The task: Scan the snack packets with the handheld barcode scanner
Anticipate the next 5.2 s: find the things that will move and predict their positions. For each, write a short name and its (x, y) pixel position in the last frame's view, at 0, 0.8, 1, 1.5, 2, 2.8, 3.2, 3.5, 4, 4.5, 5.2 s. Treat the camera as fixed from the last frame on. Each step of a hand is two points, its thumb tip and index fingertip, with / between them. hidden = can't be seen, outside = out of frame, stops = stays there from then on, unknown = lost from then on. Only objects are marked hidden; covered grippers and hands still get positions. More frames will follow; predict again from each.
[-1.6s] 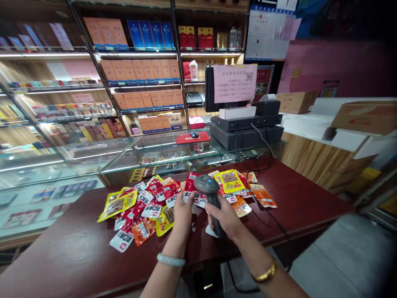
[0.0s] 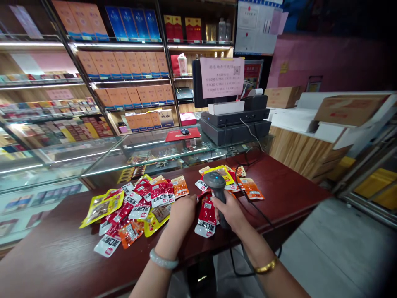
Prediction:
handheld barcode scanner: (216, 185) (210, 188) (207, 191) (197, 198) (191, 203) (217, 192) (216, 189) (208, 187) (209, 186) (216, 187) (216, 188)
red and white snack packet: (200, 194) (185, 187) (181, 193) (172, 189) (149, 186) hidden hidden hidden hidden hidden hidden
red and white snack packet: hidden hidden hidden hidden hidden (203, 183) (190, 186) (190, 186) (169, 186) (147, 188) hidden
left hand: (194, 202)/(195, 203) (178, 191)/(174, 191) (170, 191)/(164, 192) (157, 192)/(152, 196) (140, 189)/(134, 196) (203, 184)/(202, 186) (186, 187)/(183, 190) (187, 186)/(181, 192) (165, 189)/(161, 193) (152, 192)/(143, 190) unknown
right hand: (209, 197)/(214, 197) (204, 201)/(209, 201) (201, 205)/(205, 204) (190, 213)/(197, 213) (187, 220)/(193, 216) (211, 204)/(214, 203) (210, 201)/(213, 201) (202, 200)/(206, 199) (203, 200)/(208, 199) (210, 200)/(214, 199) (210, 201)/(213, 201)

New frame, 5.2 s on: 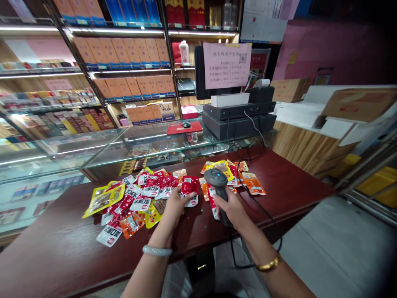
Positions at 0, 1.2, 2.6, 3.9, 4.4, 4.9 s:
handheld barcode scanner: (217, 182) (201, 188) (225, 178) (201, 187) (233, 184) (238, 181)
yellow snack packet with window: (221, 170) (221, 170) (208, 170) (141, 188) stops
right hand: (211, 195)/(214, 195) (196, 203)/(201, 200) (217, 189)/(219, 188) (195, 201)/(199, 197) (225, 195)/(227, 194) (230, 191)/(233, 191)

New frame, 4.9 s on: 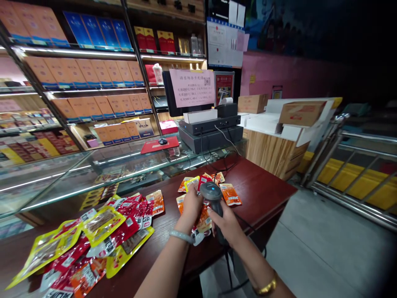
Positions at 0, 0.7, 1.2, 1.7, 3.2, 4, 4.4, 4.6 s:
handheld barcode scanner: (212, 196) (196, 197) (165, 222) (176, 215) (190, 203) (182, 211) (192, 204) (210, 198)
red and white snack packet: (200, 189) (186, 193) (120, 220) hidden hidden hidden hidden hidden
red and white snack packet: hidden hidden (193, 207) (193, 207) (170, 203) (98, 225) (94, 227) (94, 227)
left hand: (201, 193)/(199, 189) (185, 197)/(176, 201) (121, 218)/(106, 232) unknown
right hand: (205, 209)/(209, 208) (188, 212)/(192, 208) (159, 243)/(166, 236) (172, 234)/(176, 226) (183, 220)/(189, 217) (175, 230)/(183, 227) (186, 221)/(191, 219) (203, 211)/(207, 208)

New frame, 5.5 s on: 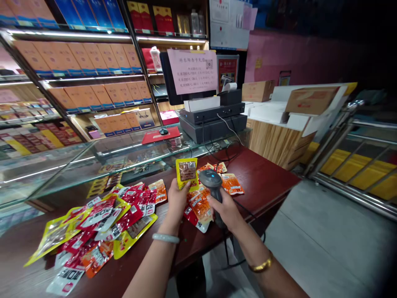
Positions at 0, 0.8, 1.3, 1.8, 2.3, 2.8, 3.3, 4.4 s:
handheld barcode scanner: (212, 184) (177, 193) (175, 198) (203, 188) (198, 186) (175, 193) (173, 200) (200, 190)
yellow snack packet with window: (187, 174) (133, 200) (60, 242) stops
orange snack packet: hidden (183, 175) (183, 175) (188, 171) (178, 177) (158, 187) (107, 211) hidden
orange snack packet: hidden hidden hidden hidden hidden (172, 222) (172, 222) (190, 205)
left hand: (190, 182)/(185, 180) (141, 198)/(140, 202) (143, 197)/(136, 202) (190, 177)/(183, 176) (184, 185)/(176, 184) (173, 196)/(164, 195) (133, 200)/(124, 206) (193, 213)/(180, 206)
right hand: (206, 197)/(209, 195) (171, 212)/(178, 209) (170, 217)/(175, 212) (198, 202)/(202, 201) (192, 199)/(195, 198) (167, 211)/(174, 208) (166, 219)/(175, 214) (194, 206)/(199, 203)

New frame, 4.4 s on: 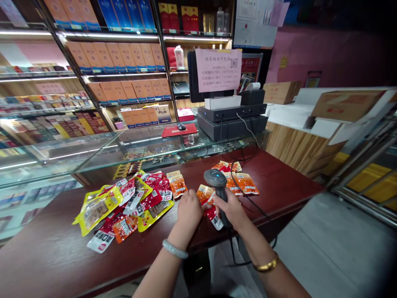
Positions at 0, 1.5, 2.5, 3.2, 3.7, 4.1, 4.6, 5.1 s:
handheld barcode scanner: (216, 183) (201, 191) (231, 185) (220, 195) (212, 198) (206, 200) (202, 202) (200, 204)
orange snack packet: (204, 196) hidden (168, 186) stops
red and white snack packet: (214, 217) (214, 217) (214, 217) (208, 201) (189, 203) (184, 203) (180, 196) hidden
right hand: (211, 196)/(215, 195) (197, 207)/(203, 206) (226, 196)/(229, 195) (216, 209)/(219, 209) (207, 212)/(213, 214) (200, 217)/(207, 217) (196, 221)/(204, 221) (194, 222)/(202, 221)

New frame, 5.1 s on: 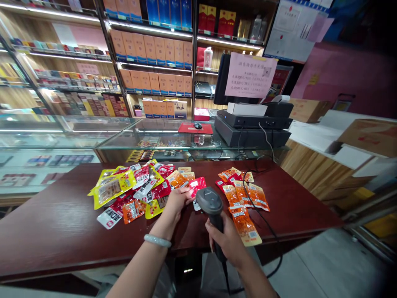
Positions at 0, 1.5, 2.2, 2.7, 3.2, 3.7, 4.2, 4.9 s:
handheld barcode scanner: (210, 205) (241, 199) (219, 197) (215, 200) (214, 205) (238, 203) (232, 198) (210, 197)
orange snack packet: (231, 195) hidden (204, 185) (191, 186) (172, 184) (169, 187) stops
orange snack packet: (246, 228) (246, 228) (246, 228) (246, 228) (246, 228) (255, 219) (214, 190) (194, 189)
right hand: (203, 222)/(209, 223) (236, 210)/(234, 209) (212, 212)/(217, 212) (210, 216)/(215, 217) (209, 223)/(214, 220) (231, 218)/(234, 217) (224, 212)/(228, 214) (202, 214)/(209, 215)

